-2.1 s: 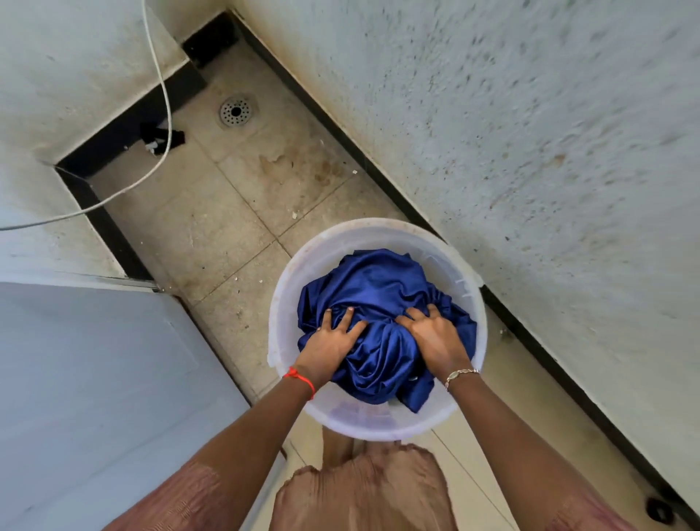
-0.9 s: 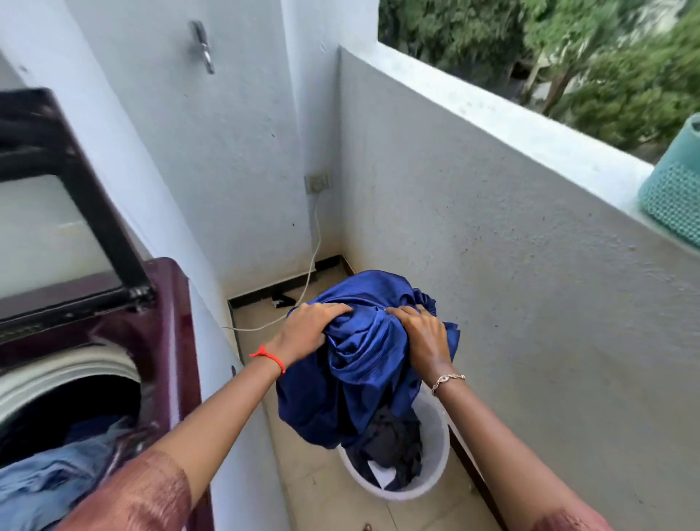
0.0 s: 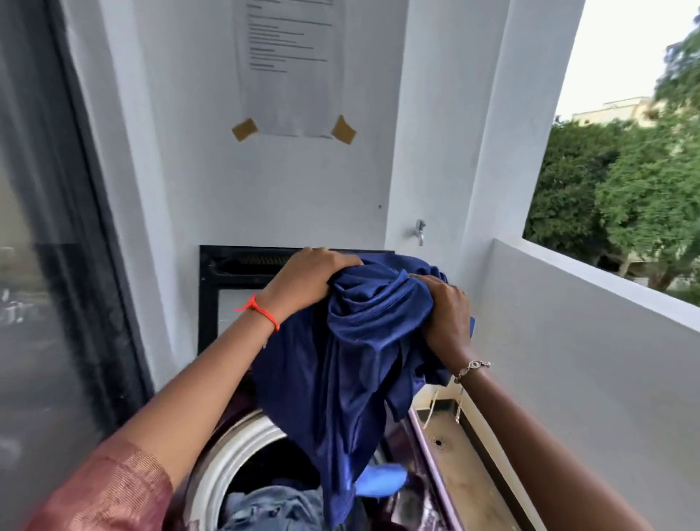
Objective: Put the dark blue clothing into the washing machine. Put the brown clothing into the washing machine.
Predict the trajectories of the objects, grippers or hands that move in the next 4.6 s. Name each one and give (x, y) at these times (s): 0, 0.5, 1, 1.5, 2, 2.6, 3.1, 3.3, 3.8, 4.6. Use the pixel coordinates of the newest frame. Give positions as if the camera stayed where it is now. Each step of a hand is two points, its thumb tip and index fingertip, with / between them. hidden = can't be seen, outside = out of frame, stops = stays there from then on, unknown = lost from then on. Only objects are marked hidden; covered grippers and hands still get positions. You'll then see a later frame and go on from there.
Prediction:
dark blue satin clothing: (355, 345) (305, 444) (295, 483) (294, 520) (292, 524) (283, 503) stops
left hand: (328, 270)/(364, 260) (270, 399)/(299, 379) (256, 469)/(280, 440) (285, 499)/(275, 472) (282, 493)/(273, 476) (371, 434)/(375, 430) (542, 474)/(539, 468) (579, 492)/(576, 489) outside outside
right hand: (414, 299)/(403, 278) (346, 408)/(337, 386) (334, 458)/(320, 436) outside/(313, 476) (327, 524)/(315, 469) (386, 440)/(384, 436) (577, 504)/(577, 509) outside outside outside

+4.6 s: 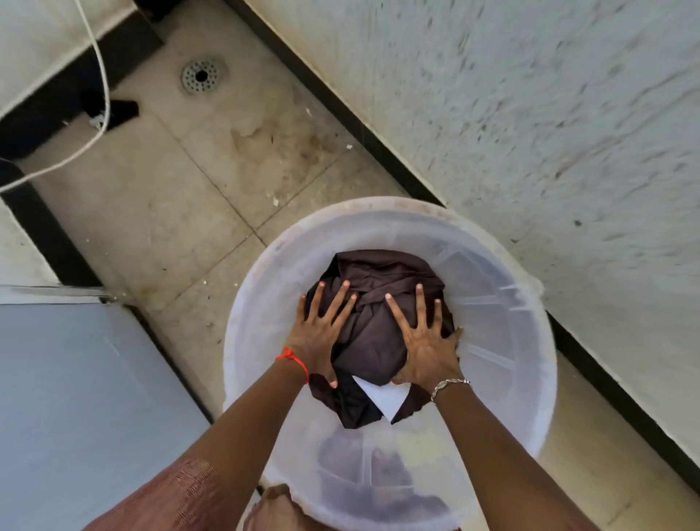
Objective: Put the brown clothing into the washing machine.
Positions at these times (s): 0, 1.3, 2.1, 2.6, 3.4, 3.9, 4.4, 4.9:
brown clothing with white patch: (374, 332) (421, 415) hidden hidden hidden hidden hidden hidden
left hand: (337, 381)/(351, 291) (258, 390)/(387, 289) unknown
right hand: (385, 376)/(392, 293) (626, 391)/(503, 293) unknown

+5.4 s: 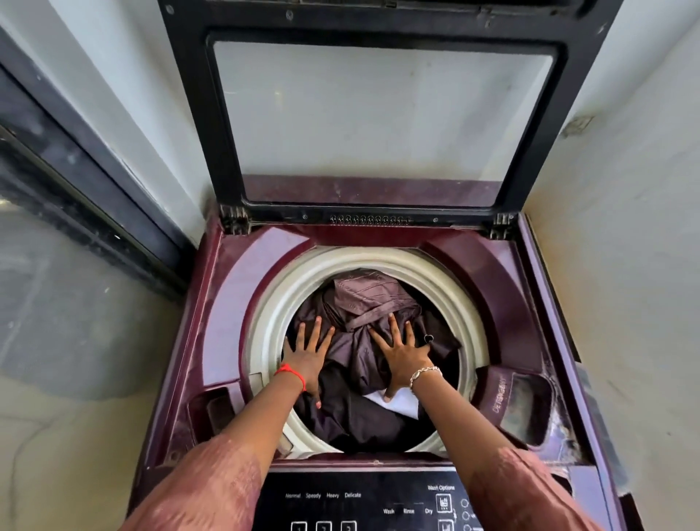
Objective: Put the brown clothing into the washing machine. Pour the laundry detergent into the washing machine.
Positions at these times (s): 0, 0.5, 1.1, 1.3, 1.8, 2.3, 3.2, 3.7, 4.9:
brown clothing with white patch: (366, 356) (411, 394) stops
left hand: (315, 404)/(329, 327) (381, 342)/(375, 302) (556, 367)/(569, 340) (674, 425)/(688, 392) outside outside outside unknown
right hand: (388, 401)/(373, 328) (414, 359)/(407, 331) (574, 381)/(578, 363) outside outside unknown

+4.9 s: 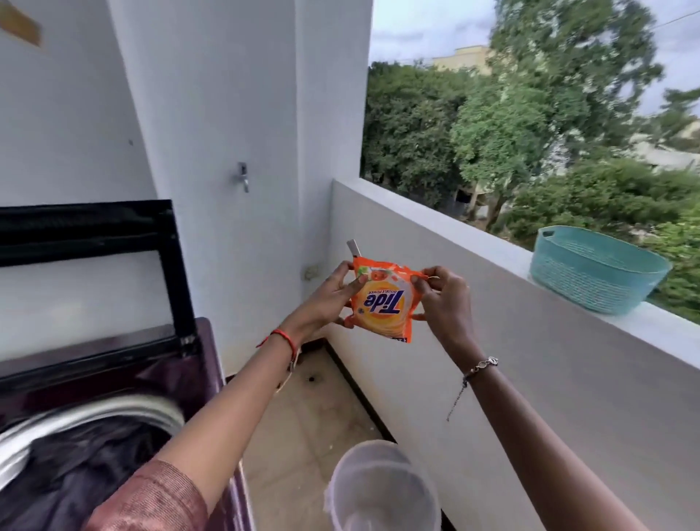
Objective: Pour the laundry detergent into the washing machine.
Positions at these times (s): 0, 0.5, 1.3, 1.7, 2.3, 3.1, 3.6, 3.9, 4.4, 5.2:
orange Tide detergent packet: (383, 299) (182, 343) (65, 387) (97, 365) (103, 360) (85, 362) (96, 375) (105, 369) (115, 370) (135, 374)
metal spoon: (354, 250) (138, 289) (10, 407) (47, 389) (98, 363) (56, 360) (97, 379) (105, 376) (130, 372) (149, 381)
left hand: (368, 273)/(370, 269) (160, 320)/(176, 320) (48, 352)/(106, 392) (67, 330)/(128, 352) (65, 346)/(114, 350) (58, 362)/(77, 359) (72, 369)/(99, 365) (68, 367)/(108, 363) (75, 368)/(120, 370) (96, 371)/(139, 377)
right hand: (416, 277)/(415, 278) (222, 313)/(216, 319) (70, 345)/(59, 348) (61, 355)/(66, 326) (116, 369)/(118, 358) (99, 382)/(81, 378) (116, 381)/(114, 371) (133, 380)/(136, 365) (164, 375)/(168, 365) (193, 382)/(194, 372)

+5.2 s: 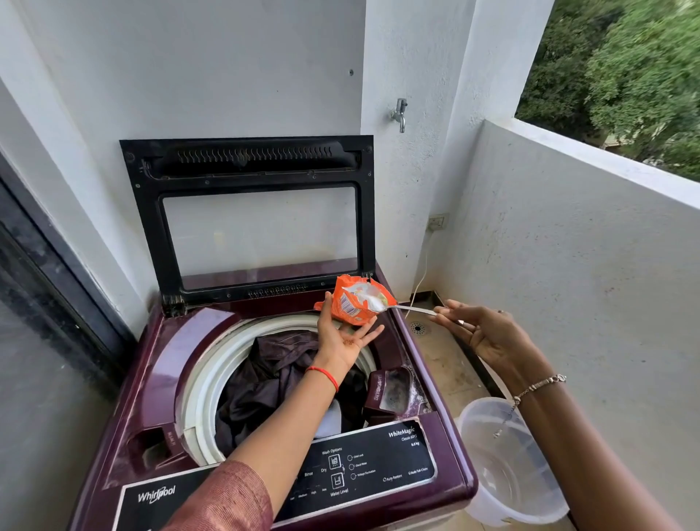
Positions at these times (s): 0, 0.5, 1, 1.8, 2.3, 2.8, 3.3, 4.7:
orange Tide detergent packet: (358, 300) (366, 300) (352, 304) (345, 324) (345, 328) (339, 326) (346, 318) (340, 308)
metal spoon: (413, 310) (423, 312) (425, 315) (431, 386) (419, 387) (419, 339) (372, 324) (394, 306)
left hand: (336, 293)/(356, 303) (343, 292)/(355, 301) (332, 300)/(352, 308) (323, 320)/(340, 328) (323, 324)/(339, 331) (318, 322)/(335, 330) (325, 314)/(342, 321) (315, 299)/(333, 307)
right hand: (445, 318)/(443, 309) (456, 323)/(457, 311) (467, 328)/(469, 317) (468, 401)/(469, 390) (443, 386)/(435, 382) (450, 339)/(441, 328) (391, 327)/(380, 320) (432, 316)/(432, 308)

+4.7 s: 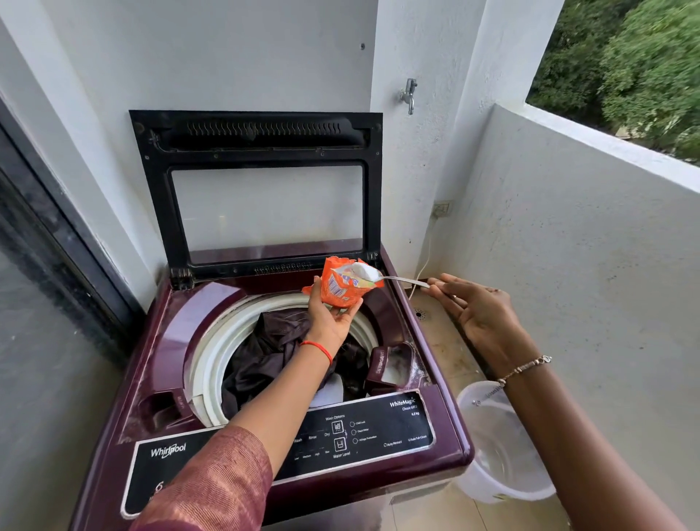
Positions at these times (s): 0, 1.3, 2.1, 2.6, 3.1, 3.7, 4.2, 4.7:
orange Tide detergent packet: (346, 282) (344, 304) (340, 302) (344, 295) (353, 289) (460, 286) (687, 299) outside
metal spoon: (400, 279) (427, 359) (412, 280) (386, 288) (425, 287) (475, 287) (668, 276) outside
left hand: (321, 273)/(339, 282) (322, 299)/(335, 302) (319, 296)/(334, 300) (325, 289)/(345, 297) (339, 281)/(366, 294) (431, 302)/(430, 295) (671, 332)/(676, 310) outside
right hand: (436, 290)/(437, 282) (447, 364)/(446, 357) (456, 282)/(459, 272) (387, 291)/(381, 272) (371, 300)/(374, 295) (474, 301)/(473, 297) (687, 321)/(684, 315) outside

